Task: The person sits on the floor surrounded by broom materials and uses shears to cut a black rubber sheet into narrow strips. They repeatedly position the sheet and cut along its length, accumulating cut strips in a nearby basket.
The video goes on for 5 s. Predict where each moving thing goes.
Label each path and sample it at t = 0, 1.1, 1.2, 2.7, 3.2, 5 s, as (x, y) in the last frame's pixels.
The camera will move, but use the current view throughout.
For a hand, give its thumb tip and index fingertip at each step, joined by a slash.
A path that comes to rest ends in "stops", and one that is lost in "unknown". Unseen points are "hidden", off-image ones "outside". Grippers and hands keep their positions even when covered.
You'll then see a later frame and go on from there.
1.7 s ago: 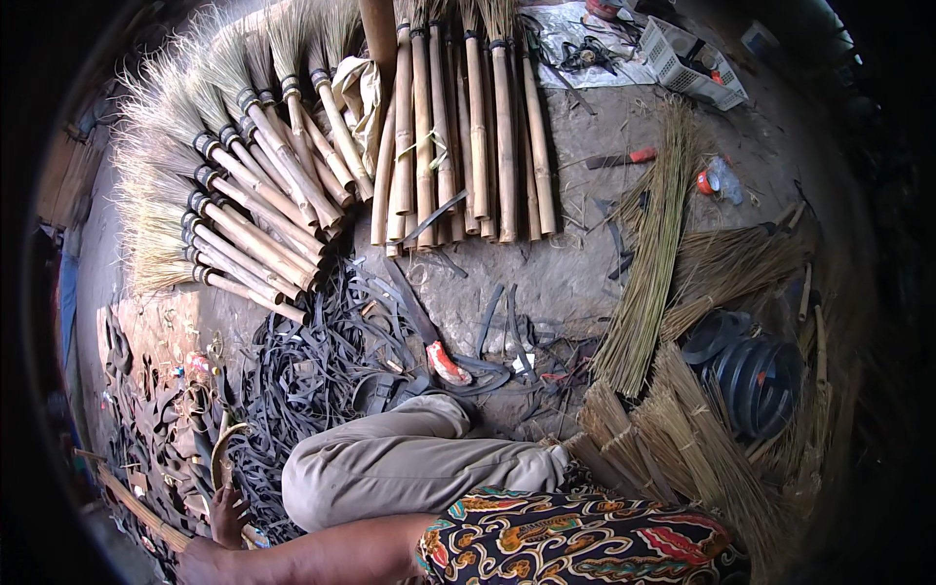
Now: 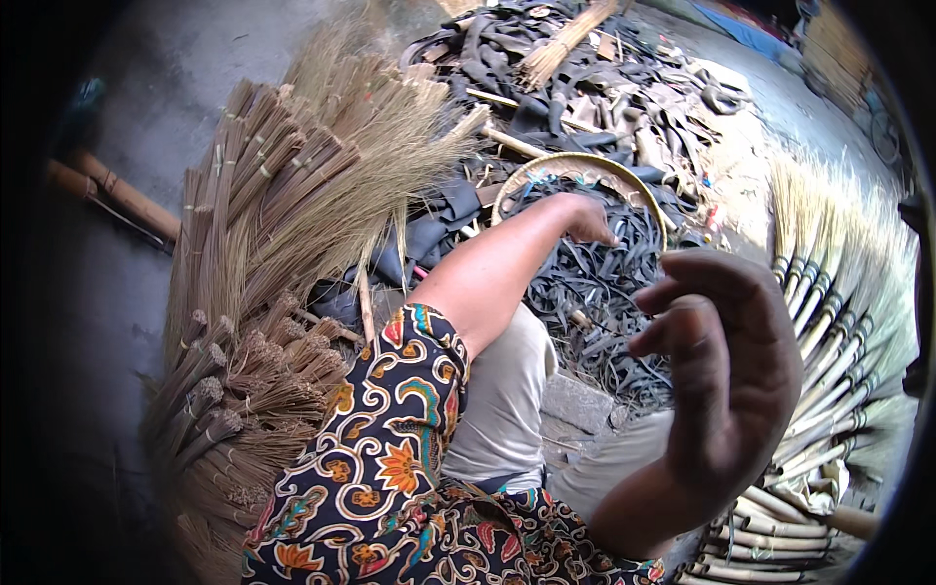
greenish bundle of broom sticks: (388, 183) (388, 197) (389, 198) (378, 170) (402, 116) (344, 187)
left hand: (613, 248)/(600, 239) (400, 227)/(397, 229) (398, 226)/(392, 227) (384, 229)/(399, 194) (664, 138)/(659, 128) (514, 147)/(508, 142)
right hand: (689, 297)/(685, 253) (700, 329)/(711, 336) (700, 333)/(711, 339) (627, 309)/(638, 298) (628, 339)/(641, 327) (912, 328)/(901, 304)

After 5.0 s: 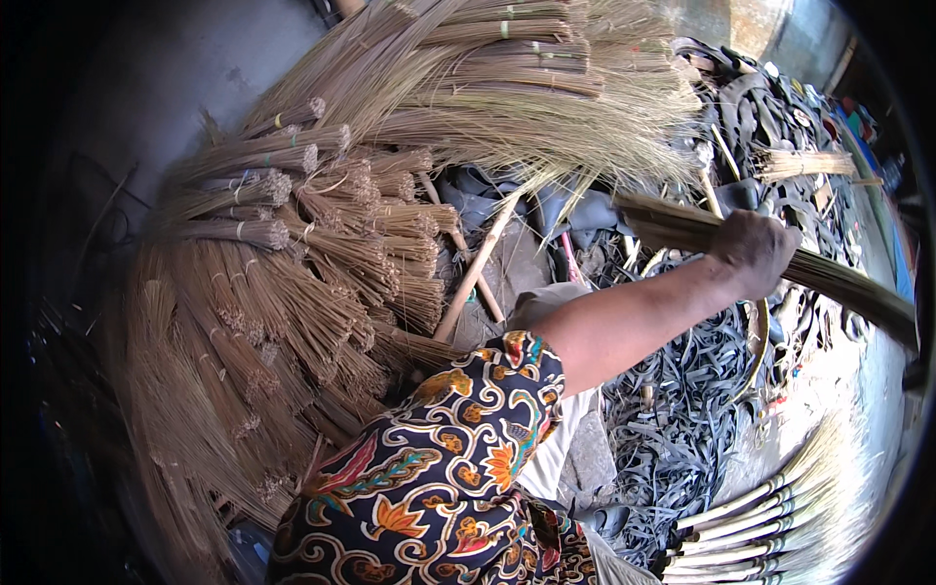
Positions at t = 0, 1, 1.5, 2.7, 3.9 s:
greenish bundle of broom sticks: (775, 259) (800, 492) (784, 512) (779, 478) (785, 481)
left hand: (776, 268)/(776, 258) (663, 500)/(677, 480) (648, 485)/(652, 478) (648, 485)/(647, 478) (641, 481)/(647, 475)

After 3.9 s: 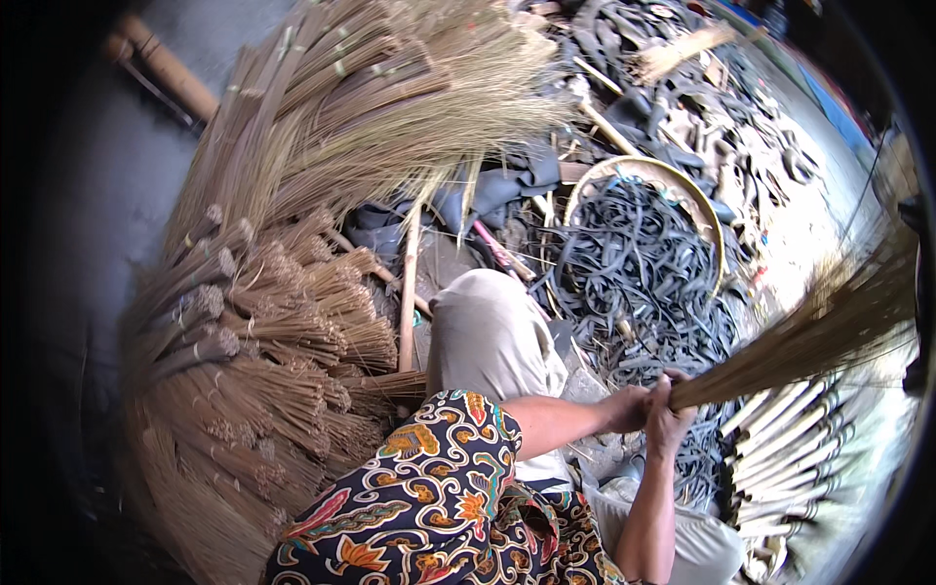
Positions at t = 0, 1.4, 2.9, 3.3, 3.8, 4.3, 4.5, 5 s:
greenish bundle of broom sticks: (797, 344) (859, 460) outside outside outside hidden hidden hidden
left hand: (655, 412)/(659, 404) (781, 240)/(763, 239) (640, 200)/(626, 199) (659, 220)/(645, 214) (741, 538)/(866, 353) outside/(422, 529) (342, 581)/(448, 444) outside/(627, 307)
right hand: (661, 377)/(660, 375) (800, 448)/(803, 443) outside outside outside (833, 492)/(838, 487) (849, 337)/(857, 299) (547, 218)/(552, 194)

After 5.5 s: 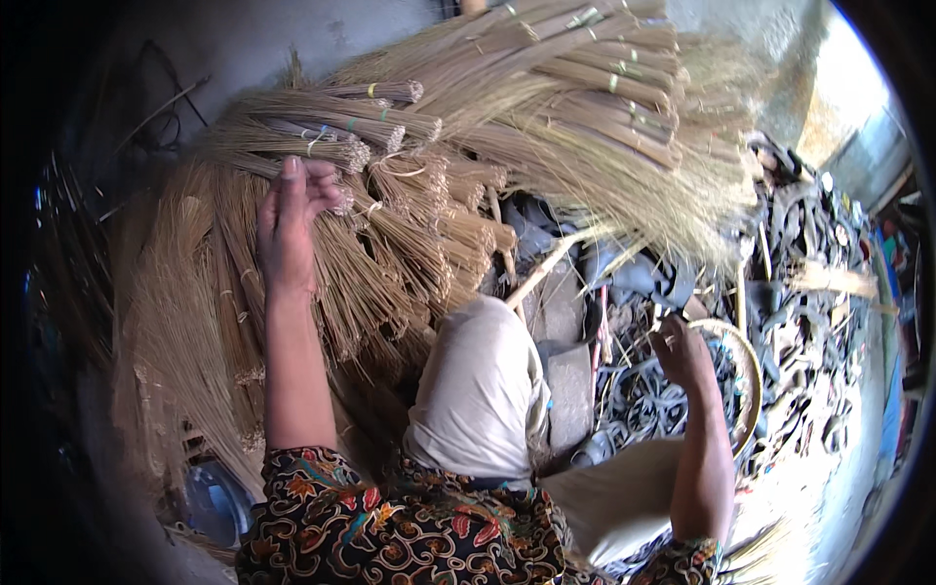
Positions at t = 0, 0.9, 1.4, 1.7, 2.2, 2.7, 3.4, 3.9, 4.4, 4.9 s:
brown stick bundle with thin tan tie: (548, 58) (548, 58) (548, 58) (400, 50) outside outside (317, 131) stops
left hand: (294, 173)/(328, 174) (337, 210)/(304, 207) (340, 220)/(305, 217) (345, 220)/(307, 220) (348, 217)/(308, 213) (350, 213)/(310, 212) (349, 213)/(310, 212) (346, 216)/(312, 213) (346, 214)/(312, 214) (337, 218)/(310, 219)
right hand: (654, 336)/(661, 323) (561, 108)/(568, 86) (485, 61)/(475, 40) (483, 60)/(483, 48) outside outside (368, 89)/(391, 68) (494, 147)/(494, 150) outside (427, 87)/(431, 69)

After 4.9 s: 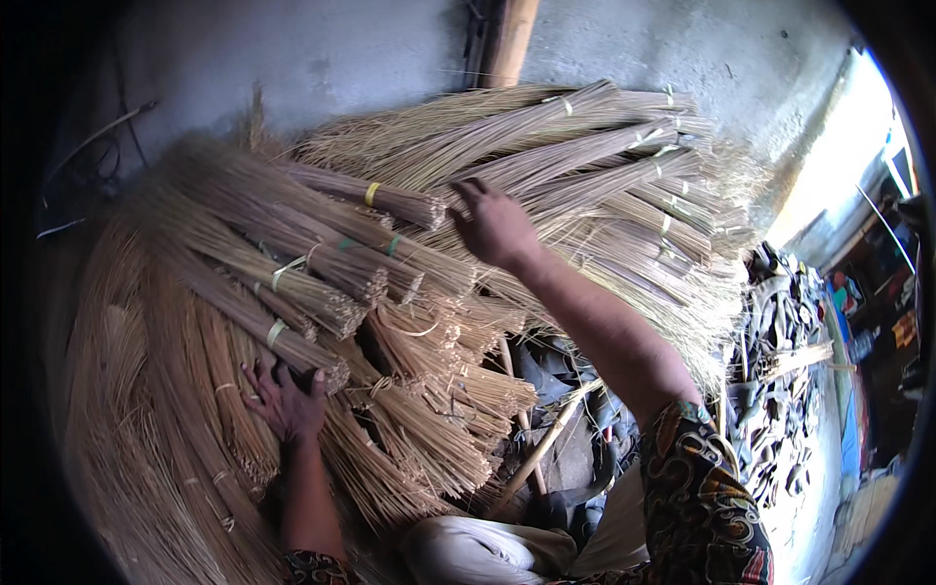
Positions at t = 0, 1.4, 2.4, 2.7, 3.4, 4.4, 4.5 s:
brown stick bundle with pale green tie: (585, 187) (594, 161) (493, 110) (260, 208) (301, 203) stops
thick tan stick bundle with pale tie: (622, 212) (622, 212) (622, 212) (622, 212) (622, 212) (586, 178) (586, 177)
left hand: (318, 373)/(278, 365) (314, 374)/(276, 366) (328, 367)/(283, 359) (328, 369)/(285, 361) (302, 373)/(273, 369) (288, 380)/(264, 376) (291, 380)/(267, 375)
right hand: (460, 213)/(463, 179) (685, 141)/(669, 115) (475, 234)/(487, 162) (290, 264)/(318, 191) (627, 245)/(658, 204) (642, 232)/(652, 183) (643, 231)/(653, 183)

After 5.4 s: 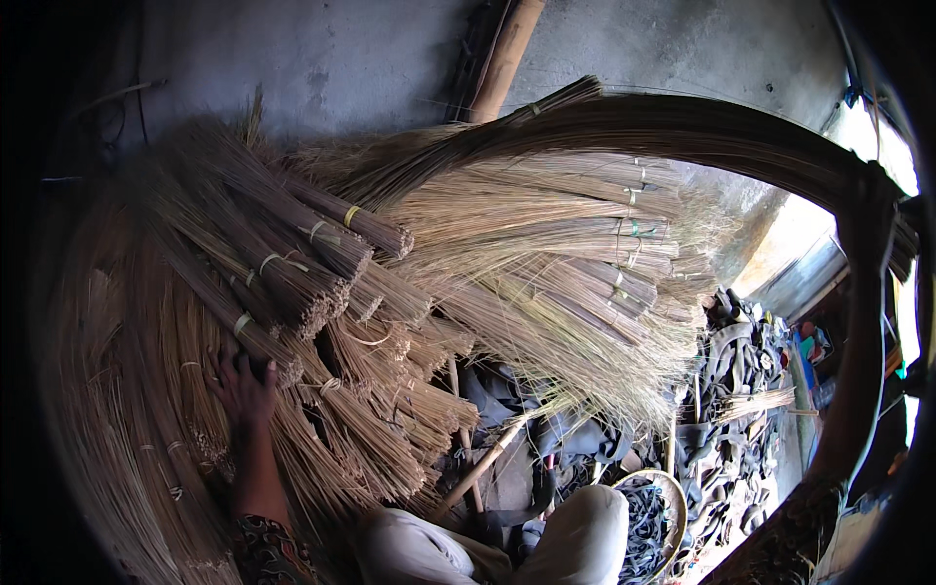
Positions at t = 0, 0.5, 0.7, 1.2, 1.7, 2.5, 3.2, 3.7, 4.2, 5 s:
thick tan stick bundle with pale tie: (687, 132) (892, 160) (747, 70) (230, 230) (219, 233) stops
grey-brown stick bundle with pale tie: (461, 146) (461, 146) (461, 146) (461, 146) (461, 146) (461, 146) (485, 179) (535, 102) (423, 135) (255, 223)
left hand: (269, 365)/(240, 355) (274, 363)/(244, 354) (279, 361)/(248, 351) (280, 364)/(249, 354) (260, 363)/(238, 358) (239, 373)/(220, 368) (260, 374)/(235, 366) (271, 365)/(241, 351) stops

